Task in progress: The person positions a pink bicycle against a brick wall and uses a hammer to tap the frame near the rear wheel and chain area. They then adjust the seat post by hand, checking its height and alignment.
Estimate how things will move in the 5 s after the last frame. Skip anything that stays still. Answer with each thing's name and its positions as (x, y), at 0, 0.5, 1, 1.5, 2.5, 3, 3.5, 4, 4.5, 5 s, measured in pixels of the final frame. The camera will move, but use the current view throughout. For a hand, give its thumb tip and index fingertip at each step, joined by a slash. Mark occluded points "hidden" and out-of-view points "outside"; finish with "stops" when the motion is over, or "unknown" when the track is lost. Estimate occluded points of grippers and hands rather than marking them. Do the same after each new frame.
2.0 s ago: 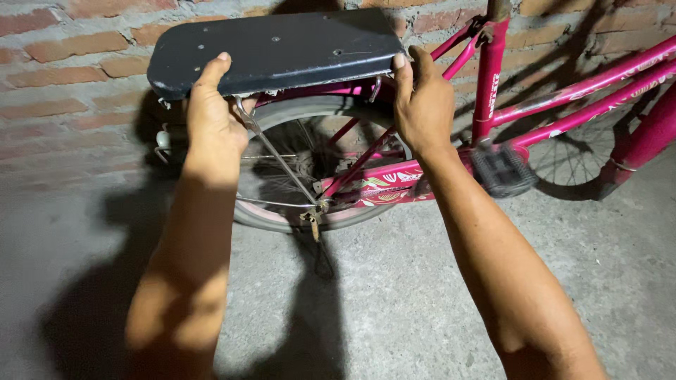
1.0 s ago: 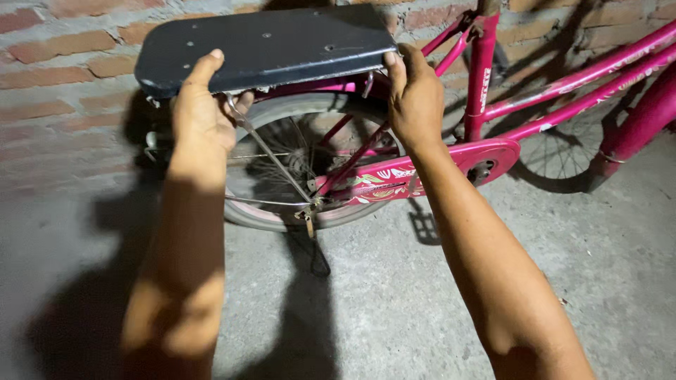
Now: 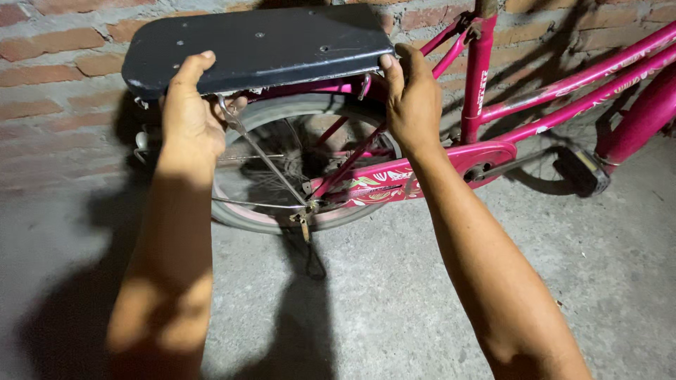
pink bicycle: (470, 120) (473, 123) (480, 120) (480, 120) (476, 127) (476, 125) (492, 130) (473, 128) stops
left hand: (209, 57)/(215, 58) (203, 69)/(210, 59) (196, 91)/(191, 93) (461, 147)/(470, 91) (439, 93)/(415, 74) (440, 92)/(416, 74) (434, 100)/(428, 80) (400, 102)/(398, 45) (340, 175)/(345, 145) (274, 158)/(241, 140)
right hand: (388, 57)/(398, 47) (386, 65)/(402, 49) (412, 70)/(437, 42) (531, 183)/(562, 149) (542, 208)/(557, 203) (466, 242)/(478, 231) (462, 201)/(488, 175) (447, 229)/(457, 206) (387, 241)/(394, 208) (352, 242)/(354, 238)

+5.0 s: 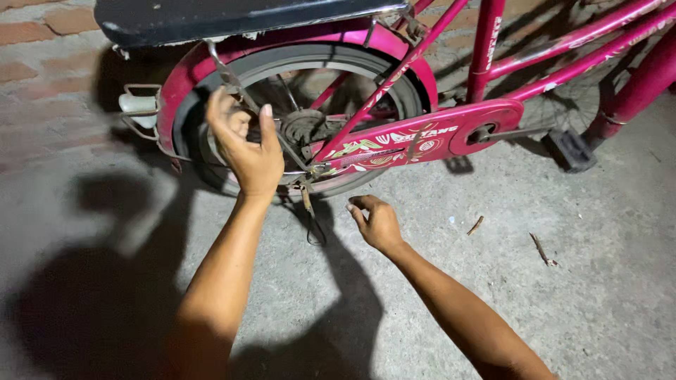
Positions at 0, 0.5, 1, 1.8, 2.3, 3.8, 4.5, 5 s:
left hand: (269, 111)/(232, 89) (271, 115)/(256, 92) (284, 148)/(313, 157) (285, 138)/(310, 155) (281, 146)/(312, 163) (287, 150)/(314, 171) stops
right hand: (351, 208)/(353, 203) (323, 179)/(312, 186) (325, 179)/(312, 181) (319, 170)/(307, 173) (323, 179)/(309, 178) (317, 185)/(306, 187) (313, 186)/(307, 188) (314, 185)/(310, 192)

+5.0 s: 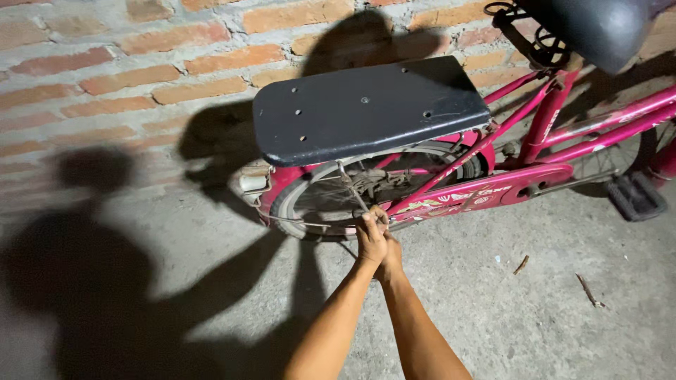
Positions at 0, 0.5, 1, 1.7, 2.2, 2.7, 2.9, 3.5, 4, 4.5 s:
pink bicycle: (530, 148) (532, 150) (530, 147) (530, 141) (526, 142) (537, 141) (534, 138) (617, 114) (592, 97) (647, 60)
left hand: (366, 212)/(385, 223) (368, 215)/(386, 227) (370, 213)/(385, 227) (369, 214)/(384, 227) (369, 215)/(382, 228) (373, 216)/(388, 229) (370, 213)/(386, 223) (503, 169)/(477, 169) (491, 82)/(472, 43) (478, 76)/(436, 41)
right hand: (375, 228)/(370, 232) (384, 229)/(373, 228) (382, 228)/(378, 229) (377, 228)/(371, 230) (382, 229)/(377, 231) (381, 229)/(378, 229) (391, 224)/(393, 224) (594, 33)/outside (584, 28)/outside (620, 16)/outside

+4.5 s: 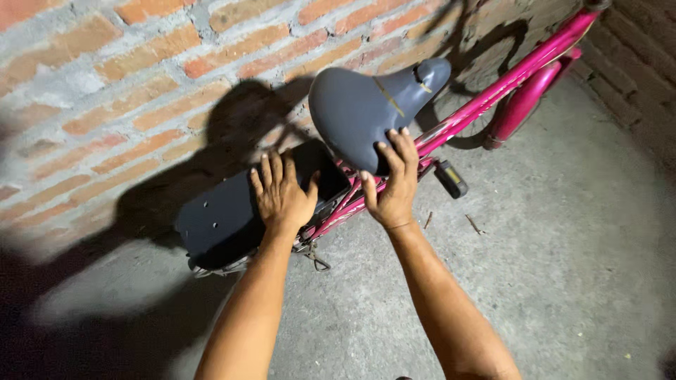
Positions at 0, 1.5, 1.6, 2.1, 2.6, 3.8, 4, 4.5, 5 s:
pink bicycle: (391, 179) (393, 124) (391, 122) (398, 128) (400, 128) (415, 119) (416, 122) (421, 125) (420, 134)
left hand: (316, 176)/(283, 151) (330, 171)/(299, 143) (331, 171)/(301, 143) (330, 179)/(299, 149) (331, 179)/(300, 151) (326, 178)/(301, 145) (326, 175)/(301, 142) (325, 169)/(301, 140) (323, 166)/(302, 137)
right hand: (364, 168)/(382, 141) (345, 69)/(370, 87) (344, 67)/(375, 95) (344, 68)/(379, 93) (348, 72)/(380, 99) (359, 79)/(388, 106) (361, 79)/(388, 104) (493, 42)/(504, 20) (638, 56)/(637, 56)

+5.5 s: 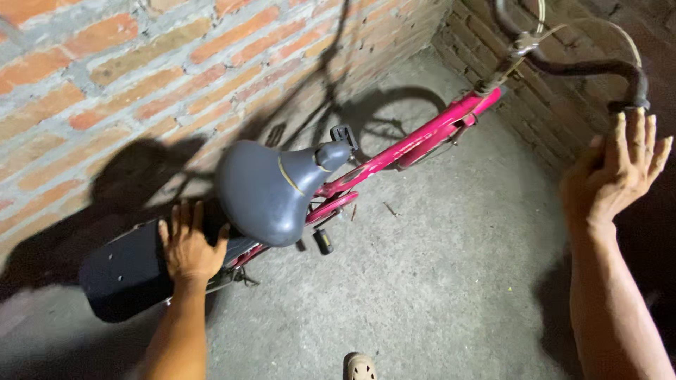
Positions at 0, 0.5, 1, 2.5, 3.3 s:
pink bicycle: (327, 193) (337, 191) (369, 178) (348, 172) (362, 168)
left hand: (227, 226)/(196, 201) (175, 152)/(185, 156) (351, 150)/(319, 135) (353, 149)/(321, 147) (349, 142)/(315, 146)
right hand: (602, 143)/(619, 110) (656, 109)/outside (662, 78)/(675, 75) (624, 91)/(656, 106) (641, 48)/(665, 15)

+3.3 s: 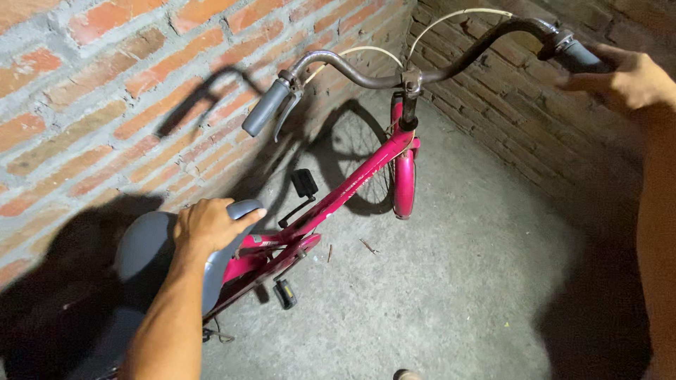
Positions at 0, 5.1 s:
pink bicycle: (280, 239) (289, 273)
left hand: (263, 214)/(236, 217) (243, 214)/(209, 209)

